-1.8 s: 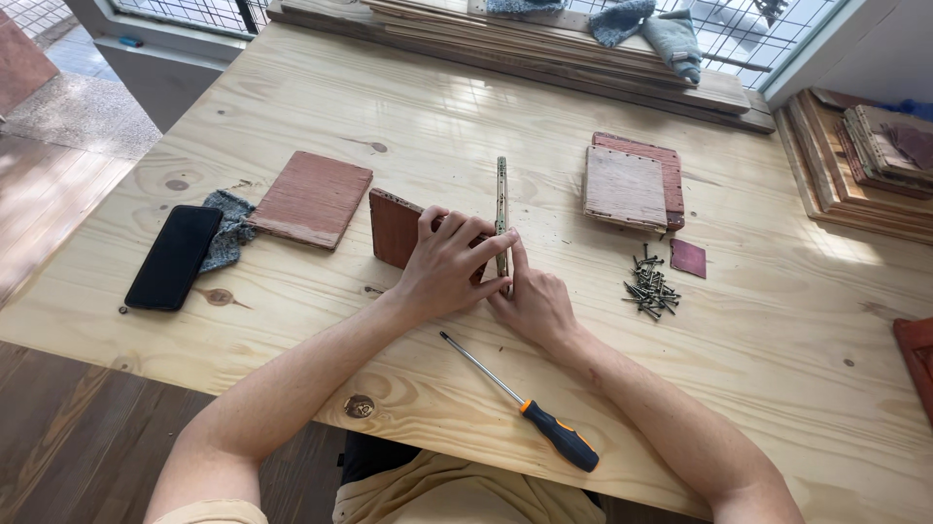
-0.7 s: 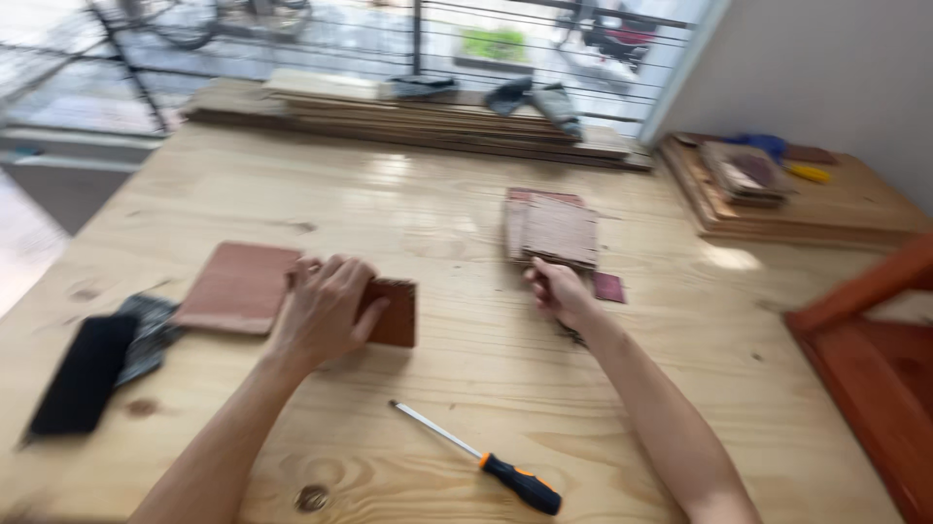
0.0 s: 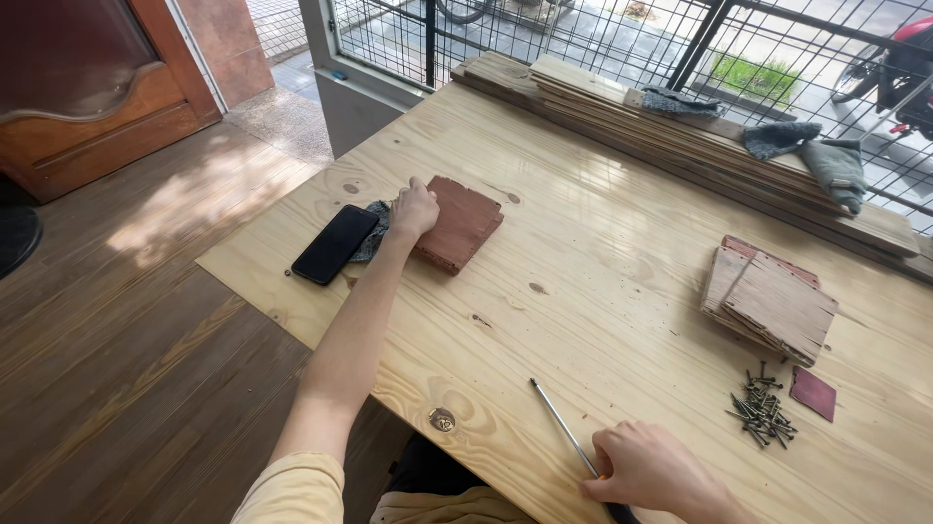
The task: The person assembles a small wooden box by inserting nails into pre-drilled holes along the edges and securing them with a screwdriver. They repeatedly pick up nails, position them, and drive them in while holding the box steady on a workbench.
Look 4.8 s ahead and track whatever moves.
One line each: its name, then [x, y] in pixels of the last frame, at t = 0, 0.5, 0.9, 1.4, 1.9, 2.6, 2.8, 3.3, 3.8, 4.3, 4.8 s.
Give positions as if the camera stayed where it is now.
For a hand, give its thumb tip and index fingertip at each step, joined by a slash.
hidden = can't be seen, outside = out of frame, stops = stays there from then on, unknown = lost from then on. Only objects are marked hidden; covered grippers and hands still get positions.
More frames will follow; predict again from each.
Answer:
dark reddish-brown plywood panel: [458, 221] [480, 238] [514, 268] [520, 256] [515, 246] stops
black and orange screwdriver: [595, 470] [631, 436] [634, 450] [623, 419] [625, 418] [617, 415] [621, 415] [675, 342] [713, 327] stops
left hand: [431, 193]/[422, 191] [512, 266]/[477, 208] [541, 298]/[517, 237] [553, 280]/[527, 227] [548, 287]/[535, 283] [591, 393]/[564, 387] [587, 379]/[559, 375] [576, 358]/[571, 364] [579, 379]/[579, 363] [620, 405]/[614, 338] [612, 406]/[607, 355]
right hand: [587, 488]/[614, 479] [630, 432]/[640, 436] [631, 449]/[622, 426] [599, 423]/[616, 398] [639, 447]/[647, 438] [626, 470]/[619, 420] [622, 462]/[624, 409] [661, 369]/[669, 338] [638, 378]/[661, 332] [619, 413]/[677, 365] [614, 422]/[655, 371]

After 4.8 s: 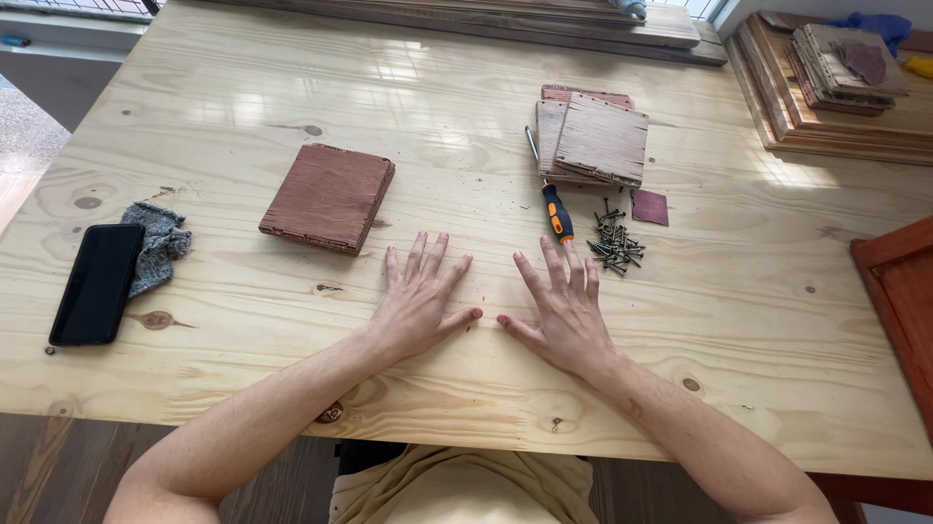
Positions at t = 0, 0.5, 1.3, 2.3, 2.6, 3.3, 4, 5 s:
dark reddish-brown plywood panel: [328, 195] [328, 195] [337, 192] [417, 206] [418, 211] [455, 278] [424, 234] [415, 240]
pale plywood panel with drilled holes: [602, 140] [602, 140] [602, 140] [602, 140] [602, 140] [602, 140] [598, 140] [505, 210]
left hand: [487, 311]/[469, 262] [458, 274]/[439, 249] [384, 218]/[309, 158] [416, 260]/[425, 189] [427, 265]/[415, 197] [491, 302]/[460, 252] [458, 243]/[437, 206] [476, 275]/[451, 220]
right hand: [497, 322]/[515, 256] [500, 321]/[496, 276] [497, 337]/[481, 315] [500, 340]/[485, 320] [500, 338]/[490, 303] [494, 321]/[505, 315] [542, 141]/[606, 114] [543, 217]/[501, 212]

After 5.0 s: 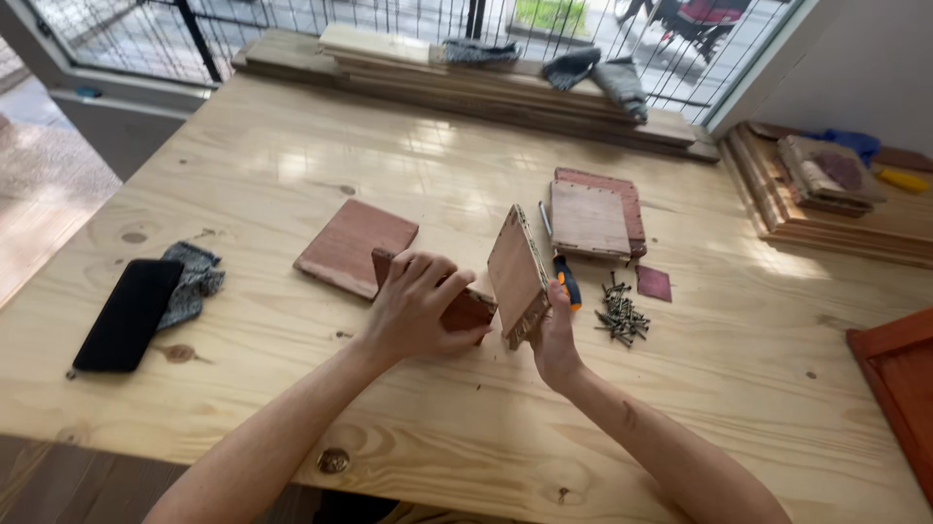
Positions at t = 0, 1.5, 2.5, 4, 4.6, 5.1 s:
dark reddish-brown plywood panel: [434, 294] [420, 298] [415, 290] [409, 289] stops
pale plywood panel with drilled holes: [518, 274] [502, 261] stops
small dark screw: hidden hidden hidden [626, 327] [502, 320] [498, 320]
left hand: [489, 332]/[470, 278] [500, 335]/[512, 265] stops
right hand: [553, 282]/[514, 275] [493, 343]/[510, 282] [527, 339]/[514, 304] [625, 333]/[624, 324] [509, 320]/[503, 315] [498, 325]/[503, 322]

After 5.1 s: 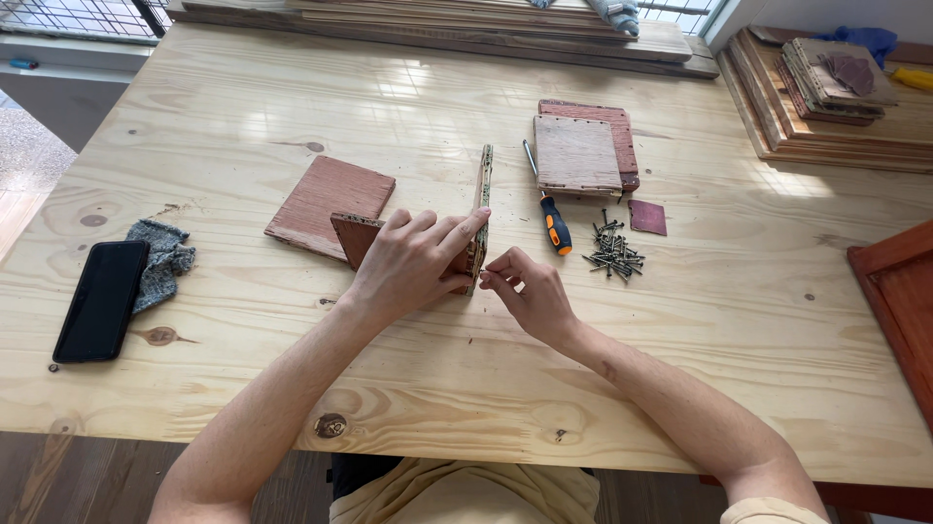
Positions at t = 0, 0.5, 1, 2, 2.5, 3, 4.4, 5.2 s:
left hand: [463, 284]/[486, 209] [467, 284]/[489, 209] [468, 284]/[488, 208] [469, 285]/[486, 215] [469, 281]/[485, 216] [466, 277]/[484, 216] [468, 280]/[484, 218] [446, 280]/[445, 245]
right hand: [483, 277]/[488, 274] [486, 275]/[489, 275] [480, 273]/[488, 267] [486, 275]/[486, 275] [482, 277]/[484, 275] [486, 279]/[488, 281] [499, 267]/[495, 255] [486, 274]/[485, 273]

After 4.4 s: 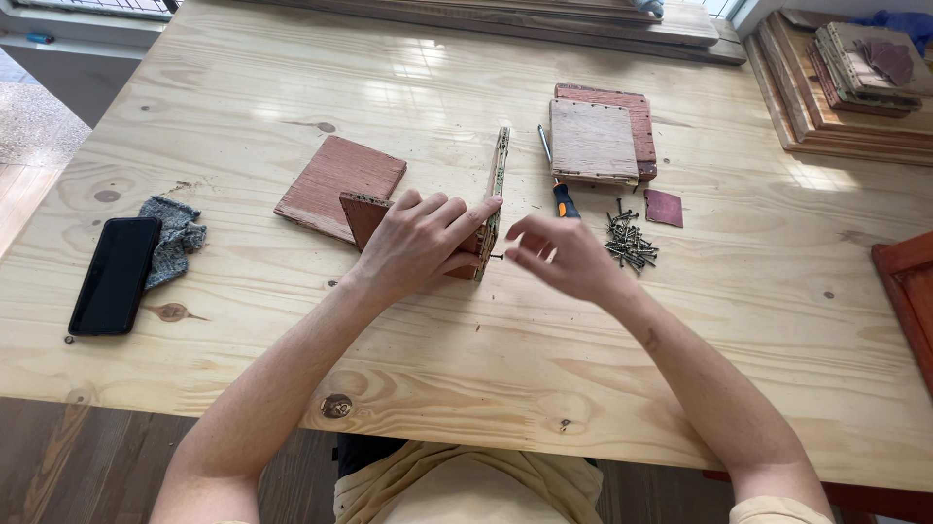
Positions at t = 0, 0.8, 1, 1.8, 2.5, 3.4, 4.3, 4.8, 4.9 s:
black and orange screwdriver: [560, 191] [560, 191] [560, 191] [560, 191] [560, 191] [560, 191] [638, 231] [633, 268] [632, 267]
left hand: [479, 263]/[497, 200] [457, 263]/[457, 227] [456, 257]/[455, 225] [477, 243]/[507, 217] [470, 245]/[505, 214] stops
right hand: [511, 251]/[508, 239] [498, 258]/[496, 258] [500, 258]/[497, 258] [499, 260]/[497, 260] [501, 251]/[508, 256] [502, 241]/[501, 267] [645, 256]/[664, 230] [647, 282]/[659, 256] [646, 282]/[658, 257]

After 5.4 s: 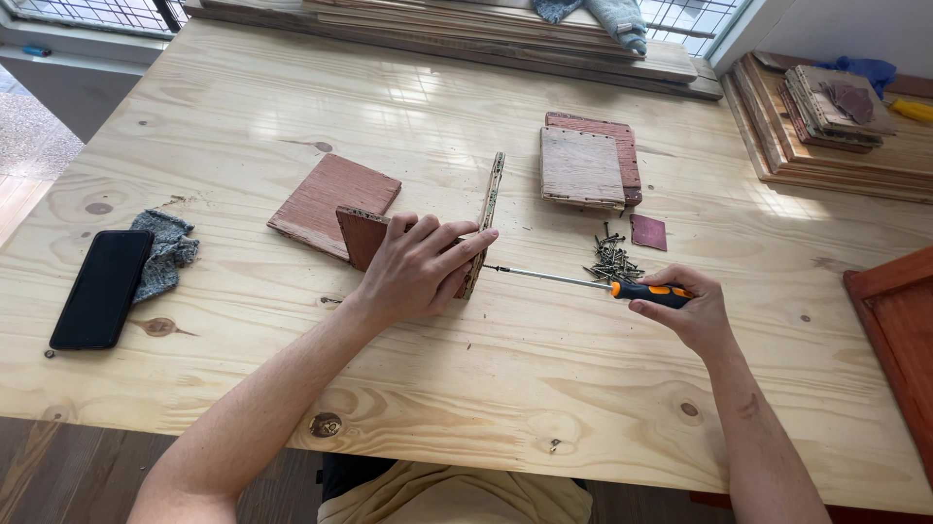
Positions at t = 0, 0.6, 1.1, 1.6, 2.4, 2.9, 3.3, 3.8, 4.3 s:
left hand: [467, 265]/[497, 234] [485, 275]/[494, 233] [467, 274]/[494, 233] [466, 272]/[494, 233] [468, 269]/[493, 230] stops
right hand: [633, 305]/[643, 279] [637, 298]/[639, 281] [652, 301]/[652, 265] [664, 285]/[649, 283] [654, 290]/[642, 284] [637, 306]/[645, 278] [644, 298]/[645, 280] [652, 289]/[640, 278] [649, 288]/[639, 278]

